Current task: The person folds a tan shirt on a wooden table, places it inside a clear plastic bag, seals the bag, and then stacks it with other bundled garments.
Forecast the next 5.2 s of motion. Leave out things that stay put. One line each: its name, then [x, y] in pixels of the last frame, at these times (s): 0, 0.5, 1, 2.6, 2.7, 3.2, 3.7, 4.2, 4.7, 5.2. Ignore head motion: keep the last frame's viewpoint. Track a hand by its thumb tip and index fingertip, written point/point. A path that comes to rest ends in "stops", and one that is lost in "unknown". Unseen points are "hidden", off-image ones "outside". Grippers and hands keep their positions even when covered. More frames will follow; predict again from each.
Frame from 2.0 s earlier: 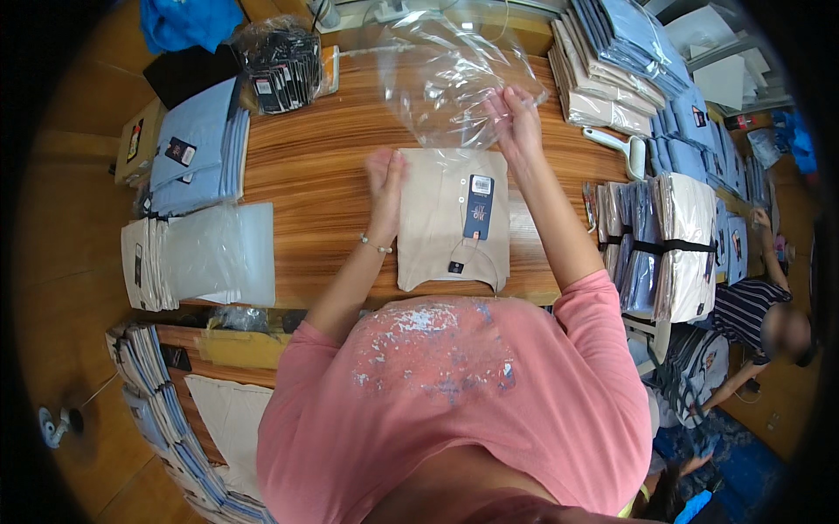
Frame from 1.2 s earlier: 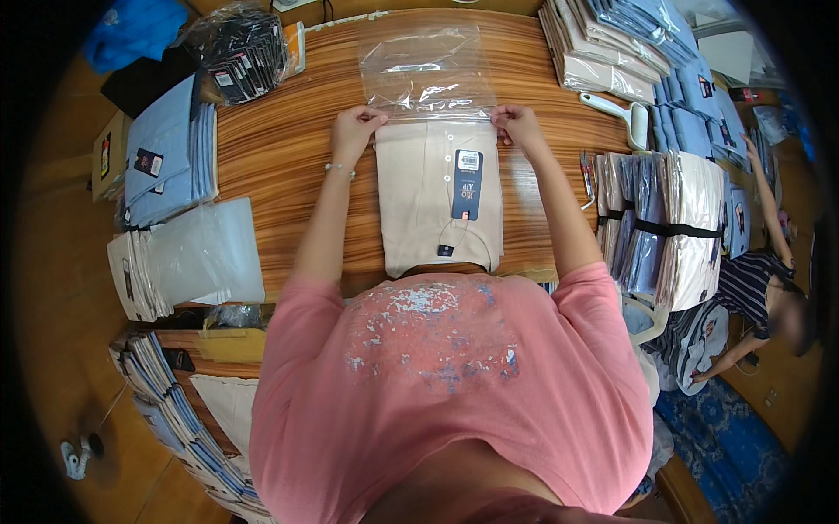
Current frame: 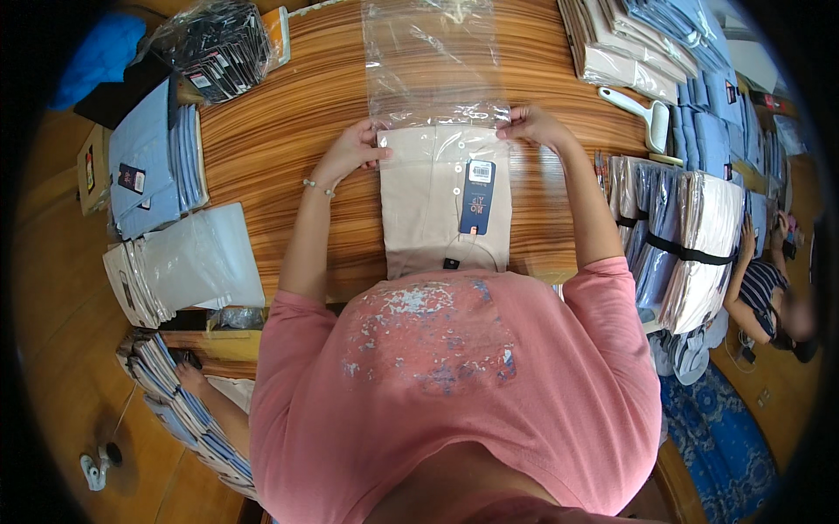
clear plastic bag: [435, 72] [459, 81] [477, 82] [432, 181] [431, 180] [439, 164] [442, 157] [447, 149] [445, 152] [440, 125]
folded tan shirt: [446, 200] [455, 200] [458, 199] [435, 198] [435, 196] [438, 158] [448, 169] [451, 152] [444, 153] [435, 140]
left hand: [392, 151]/[391, 127] [405, 150]/[401, 129] [419, 134]/[415, 120] [389, 243]/[387, 235] [390, 252]/[388, 246] [390, 242]/[367, 206] [415, 195]/[399, 166] [475, 256]/[478, 244] [428, 233]/[433, 215] [453, 205]/[447, 179]
right hand: [499, 135]/[497, 129] [516, 152]/[511, 146] [526, 156]/[522, 148] [498, 227]/[498, 225] [497, 238]/[497, 235] [492, 232]/[491, 232] [480, 231]/[470, 209] [491, 186]/[497, 161] [449, 200]/[442, 183] [451, 184]/[442, 168]

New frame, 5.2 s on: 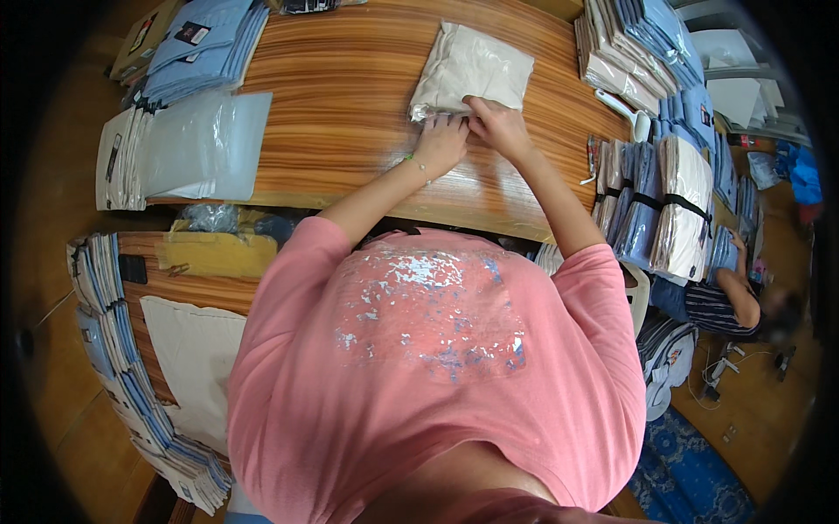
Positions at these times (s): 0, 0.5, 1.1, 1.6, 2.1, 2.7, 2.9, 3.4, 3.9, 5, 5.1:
clear plastic bag: [472, 73] [462, 91] [460, 99] [459, 100] [457, 99] [457, 99] [458, 100] [454, 104] [455, 112] [458, 101] [457, 95]
folded tan shirt: [472, 71] [462, 84] [461, 90] [462, 93] [460, 92] [461, 93] [461, 93] [458, 97] [458, 104] [459, 97] [457, 95]
left hand: [463, 149]/[462, 126] [448, 173]/[452, 143] [424, 158]/[420, 163] [454, 152]/[472, 136] [451, 156]/[472, 135] unknown
right hand: [470, 118]/[467, 102] [458, 133]/[456, 116] [439, 162]/[440, 146] [407, 180]/[404, 173] [473, 184]/[474, 177] [475, 193]/[474, 185] [474, 194]/[474, 186] [474, 214]/[473, 205] [489, 211]/[483, 197] [497, 164]/[500, 160] [501, 144]/[501, 146]

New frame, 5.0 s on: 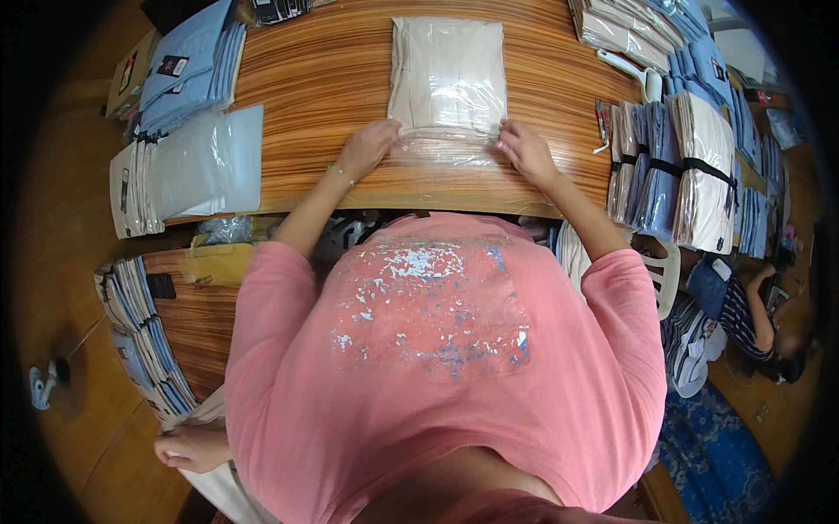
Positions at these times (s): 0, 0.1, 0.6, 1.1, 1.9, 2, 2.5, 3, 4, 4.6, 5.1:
clear plastic bag: [448, 81] [447, 76] [449, 74] [452, 69] [451, 70] [451, 68] [450, 70] [458, 43] [457, 69] [445, 81] [451, 81]
folded tan shirt: [448, 77] [447, 76] [449, 74] [452, 69] [451, 70] [451, 68] [450, 70] [458, 43] [457, 69] [445, 81] [451, 81]
left hand: [394, 132]/[396, 130] [389, 114]/[393, 118] [395, 78]/[401, 80] [387, 61]/[389, 65] [407, 66]/[403, 60] [407, 69]/[404, 55] [388, 91]/[379, 64] [392, 58]/[387, 39] [449, 40]/[439, 23] [437, 39]/[428, 24] [451, 86]/[463, 60]
right hand: [500, 141]/[503, 136] [502, 119]/[504, 122] [500, 93]/[495, 100] [503, 91]/[494, 95] [496, 93]/[500, 86] [497, 95]/[500, 86] [504, 113]/[522, 90] [522, 68]/[524, 55] [444, 43]/[458, 30] [434, 40]/[447, 29] [545, 172]/[549, 150]

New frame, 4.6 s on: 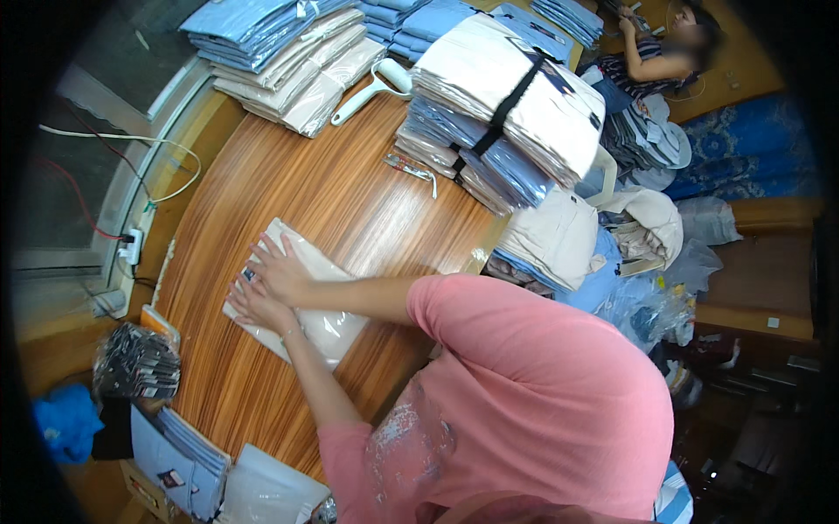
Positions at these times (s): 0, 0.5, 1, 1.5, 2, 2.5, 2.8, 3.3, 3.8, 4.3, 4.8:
stack of tied cream and blue shirt bundles: [509, 111] [509, 111] [509, 111] [518, 101] [601, 147] [598, 241] [541, 268] hidden hidden hidden [515, 272]
bundle of bagged tan shirts: [456, 162] [456, 162] [456, 162] [456, 162] [456, 162] [456, 162] [456, 162] [456, 162] [472, 135] [268, 218] [264, 259]
black fabric tie strip: [459, 164] [459, 164] [459, 164] [459, 164] [459, 164] [459, 164] [459, 164] [459, 164] [477, 127] [265, 218] [238, 276]
left hand: [255, 277]/[237, 274] [306, 303]/[286, 279] [452, 227]/[428, 198] [531, 120]/[467, 137] [598, 174]/[544, 165] [567, 284]/[539, 249] [515, 329]/[503, 307] [422, 201]/[416, 195] [459, 137]/[446, 137] [257, 250]/[245, 243] [480, 332]/[462, 319]
right hand: [256, 286]/[249, 264] [428, 298]/[409, 284] [585, 15]/[571, 13] unknown

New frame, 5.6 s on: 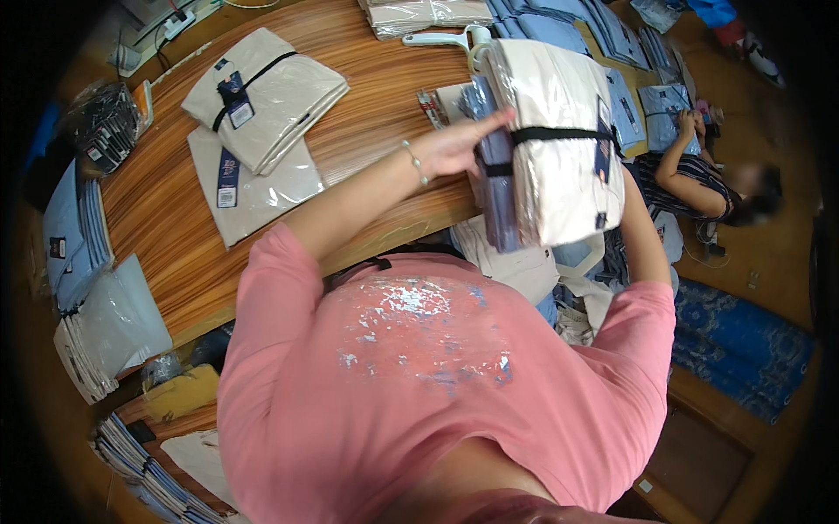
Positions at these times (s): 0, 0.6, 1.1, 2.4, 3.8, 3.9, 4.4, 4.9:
clear plastic bag: [256, 183] [256, 183] [256, 183] [256, 183] [373, 197] [377, 194] [349, 164] [400, 124]
folded tan shirt: [256, 183] [256, 183] [256, 183] [256, 183] [373, 197] [377, 194] [349, 164] [400, 124]
stack of tied cream and blue shirt bundles: [548, 144] [529, 110] [523, 117] stops
bundle of bagged tan shirts: [265, 100] [265, 100] [265, 100] [264, 98] [224, 142] [221, 160] [237, 208] [263, 203]
black fabric tie strip: [236, 96] [236, 96] [236, 96] [236, 99] [211, 126] [212, 137] [243, 176] [262, 171]
left hand: [512, 110]/[518, 133] [493, 96]/[461, 89] [516, 139]/[472, 102] [240, 143]/[200, 158] [237, 193]/[236, 171] [234, 203]/[231, 184] [225, 203]/[226, 207] [261, 183]/[251, 163]

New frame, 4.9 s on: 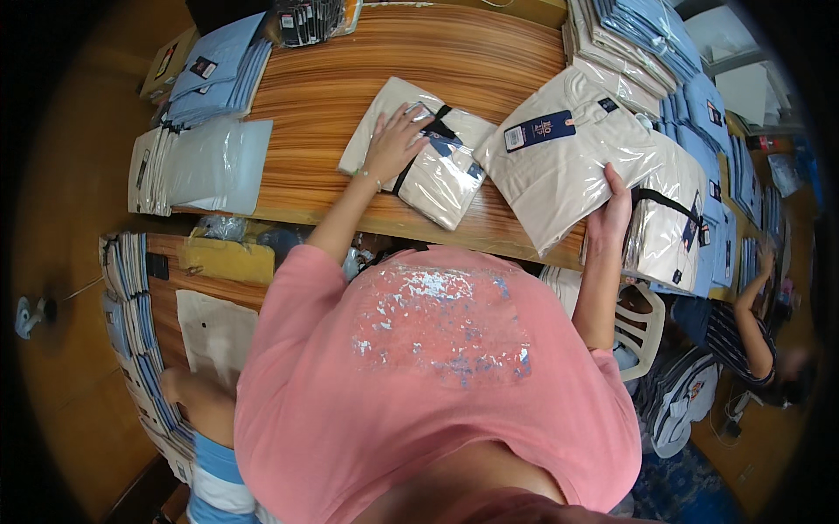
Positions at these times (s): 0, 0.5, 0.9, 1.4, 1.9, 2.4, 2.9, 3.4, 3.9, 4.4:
clear plastic bag: [566, 157] [578, 171] [518, 185] [560, 144] [452, 159] stops
folded tan shirt: [566, 157] [578, 171] [518, 185] [560, 144] [452, 159] stops
bundle of bagged tan shirts: [419, 152] [453, 164] stops
black fabric tie strip: [433, 128] [441, 147] [410, 137] [369, 126] [369, 126] [369, 126] [369, 126] [369, 126] [369, 126] [380, 131]
left hand: [428, 136]/[428, 116] [426, 138]/[426, 133] [428, 113]/[425, 112] [394, 100]/[404, 99] [418, 124]/[408, 103] [446, 139]/[455, 116] [451, 141]/[459, 119] [452, 138]/[458, 115] [422, 158]/[421, 126] [362, 121]/[357, 122]
right hand: [608, 166]/[603, 155] [622, 184]/[618, 171] [564, 183]/[558, 175] [615, 147]/[603, 133] [508, 164]/[525, 145] [449, 150]/[457, 120] [451, 153]/[460, 124] [450, 147]/[460, 122] [476, 174]/[490, 145] [548, 190]/[550, 188]

